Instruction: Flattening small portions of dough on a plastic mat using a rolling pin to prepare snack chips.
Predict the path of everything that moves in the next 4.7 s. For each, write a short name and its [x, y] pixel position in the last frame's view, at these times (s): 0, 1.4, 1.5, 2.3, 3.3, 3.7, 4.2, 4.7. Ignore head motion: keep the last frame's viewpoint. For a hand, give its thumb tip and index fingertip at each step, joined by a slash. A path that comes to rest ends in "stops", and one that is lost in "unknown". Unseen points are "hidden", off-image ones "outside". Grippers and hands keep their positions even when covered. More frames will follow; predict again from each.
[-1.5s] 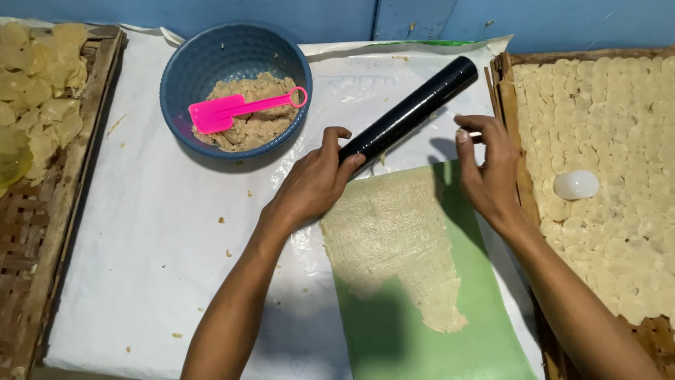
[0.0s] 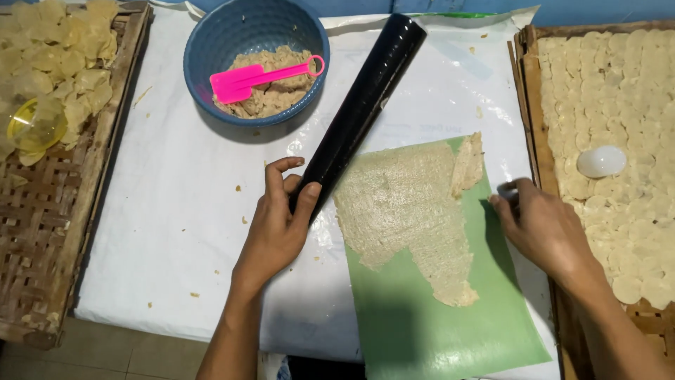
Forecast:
black rolling pin: [353, 121] [399, 152] [397, 155] [433, 179] [424, 148] [421, 186] [418, 168] [424, 153]
small strip of dough: [466, 165] [468, 182] [470, 188] [480, 172] stops
left hand: [312, 187]/[300, 160] [361, 197]/[340, 173] [362, 200]/[343, 174] [414, 202]/[411, 163] [410, 163]/[406, 122] [413, 199]/[411, 165] [423, 153]/[395, 116] [425, 123]/[404, 92]
right hand: [498, 200]/[513, 202] [482, 183]/[484, 171] [478, 191]/[477, 184] [477, 219]/[483, 211] [497, 81]/[503, 63] [483, 172]/[489, 144] [479, 144]/[493, 114] [484, 109]/[509, 80]

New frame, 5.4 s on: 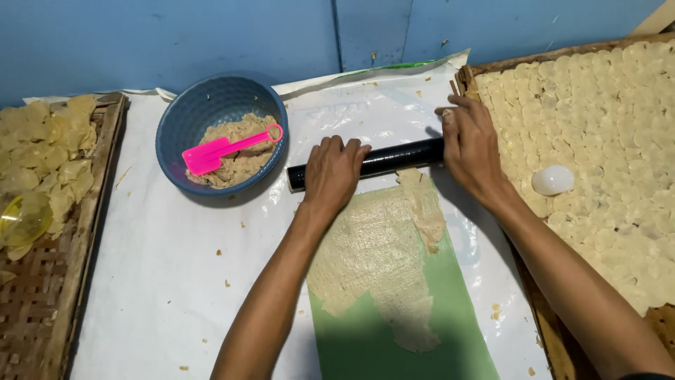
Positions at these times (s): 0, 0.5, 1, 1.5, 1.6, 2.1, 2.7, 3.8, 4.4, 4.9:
black rolling pin: [384, 160] [370, 139] [358, 206] [388, 222] [382, 216] [382, 219] [379, 180] [343, 176] [337, 178] [345, 179]
small torn dough scrap: hidden hidden hidden [404, 177] [404, 177] [404, 177] hidden [416, 177] [425, 161] [434, 252]
left hand: [367, 151]/[356, 147] [376, 157]/[352, 139] [361, 229]/[338, 199] [387, 233]/[378, 200] [384, 222]/[366, 188] [394, 229]/[362, 187] [375, 194]/[364, 163] [349, 189]/[327, 173] [345, 190]/[321, 174] [350, 194]/[326, 176]
right hand: [447, 115]/[438, 115] [424, 175]/[427, 170] [429, 185]/[432, 176] [433, 211]/[433, 181] [427, 202]/[428, 171] [428, 207]/[433, 172] [420, 118]/[430, 99] [426, 182]/[426, 174] [443, 161]/[440, 154] [441, 241]/[444, 236]

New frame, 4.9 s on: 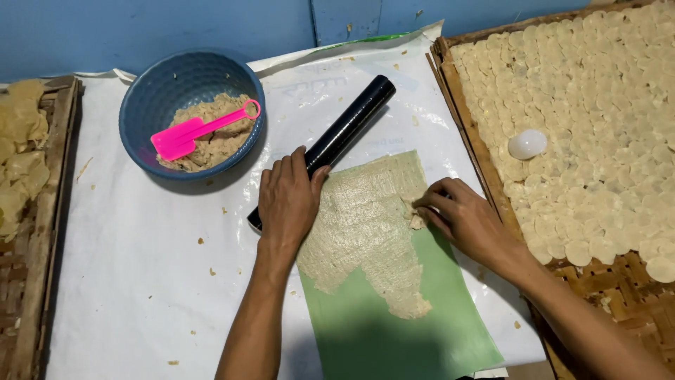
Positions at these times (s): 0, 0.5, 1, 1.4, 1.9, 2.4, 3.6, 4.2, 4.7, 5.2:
black rolling pin: [323, 153] [354, 155] [370, 185] [366, 198] [366, 192] [367, 203] [363, 179] [378, 215] [377, 217] [371, 191]
green plastic mat: [384, 270] [378, 271] [345, 262] stops
flattened dough sheet: [364, 226] [364, 226] [339, 218] stops
small torn dough scrap: [418, 214] [400, 198] stops
left hand: [329, 168]/[303, 151] [352, 176]/[325, 149] [367, 201]/[354, 165] [363, 212]/[357, 175] [369, 199]/[345, 159] [377, 205]/[352, 164] [354, 173]/[321, 137] [334, 212]/[330, 225] [330, 206]/[326, 218] [373, 200]/[334, 168]
right hand: [422, 210]/[424, 206] [470, 368]/[475, 302] [423, 275]/[437, 264] [412, 179]/[420, 143] [411, 177]/[417, 142] [408, 192]/[419, 148] [380, 148]/[386, 112] [425, 226]/[418, 193] [422, 208]/[418, 188] [403, 162]/[399, 135]

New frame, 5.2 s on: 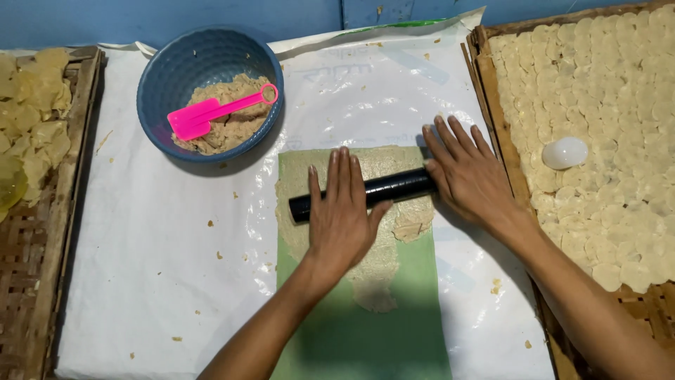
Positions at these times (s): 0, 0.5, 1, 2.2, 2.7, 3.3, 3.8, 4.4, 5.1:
black rolling pin: [390, 188] [392, 210] [368, 195] [394, 197] [394, 205] [405, 217] [408, 239] [399, 253] [406, 227]
left hand: [392, 198]/[354, 161] [385, 237]/[369, 196] [363, 217]/[346, 198] [350, 221]/[366, 183] [383, 225]/[348, 179] [366, 221]/[379, 190] [389, 288]/[370, 225] [389, 265]/[382, 229] [405, 245]/[373, 190]
right hand: [427, 160]/[425, 130] [436, 217]/[442, 172] [377, 194]/[377, 152] [447, 145]/[443, 114] [416, 183]/[424, 139] [456, 202]/[457, 171] [433, 261]/[459, 209] [448, 240]/[444, 215] [427, 226]/[445, 179]

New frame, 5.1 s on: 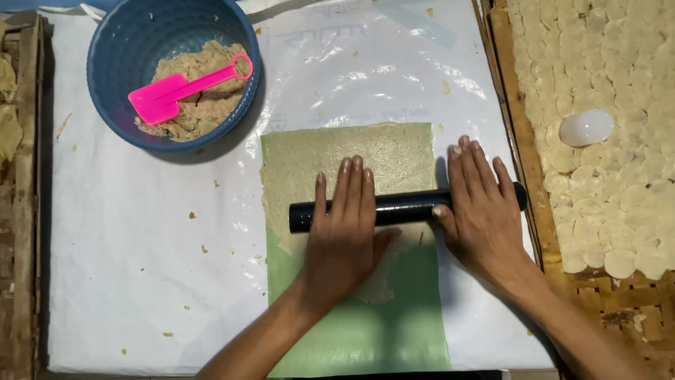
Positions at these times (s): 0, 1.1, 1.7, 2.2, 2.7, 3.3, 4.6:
black rolling pin: [407, 207] [387, 198] [425, 244] [404, 209] [401, 218] [417, 280] [394, 208]
left hand: [406, 230]/[369, 167] [379, 218]/[359, 193] [405, 291]/[392, 249] [374, 228]/[361, 193] [400, 236]/[366, 182] [397, 311]/[388, 271] [383, 203]/[347, 155]
right hand: [430, 203]/[451, 150] [345, 171]/[352, 135] [421, 301]/[427, 244] [425, 172]/[427, 130] [415, 205]/[439, 149] outside/[428, 327] [421, 178]/[439, 129]

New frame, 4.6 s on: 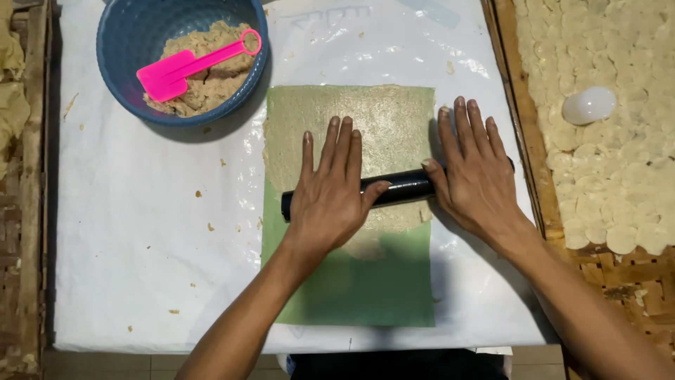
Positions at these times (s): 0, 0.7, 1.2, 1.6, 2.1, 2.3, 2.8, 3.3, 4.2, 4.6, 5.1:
black rolling pin: [398, 188] [408, 261] [289, 209] [281, 204] [281, 204] [282, 206] [282, 208] [281, 209] [277, 207] [287, 209] [286, 207]
small lump of dough: hidden [437, 180] [437, 180] [440, 178] [442, 154] [440, 148] [437, 132] [447, 110] [425, 195] [411, 229] [415, 227]
left hand: [387, 182]/[353, 134] [381, 285]/[377, 246] [288, 260]/[292, 237] [281, 253]/[293, 232] [280, 252]/[291, 232] [281, 253]/[291, 231] [279, 253]/[292, 232] [277, 253]/[288, 232] [277, 257]/[290, 237] [286, 259]/[297, 238] [286, 260]/[294, 239]
right hand: [426, 159]/[446, 110] [459, 304]/[454, 276] [460, 250]/[442, 210] [455, 221]/[440, 184] [451, 193]/[446, 156] [449, 189]/[446, 151] [449, 177]/[445, 134] [459, 150]/[458, 109] [442, 203]/[437, 201] [420, 233]/[435, 226] [429, 266]/[417, 228]

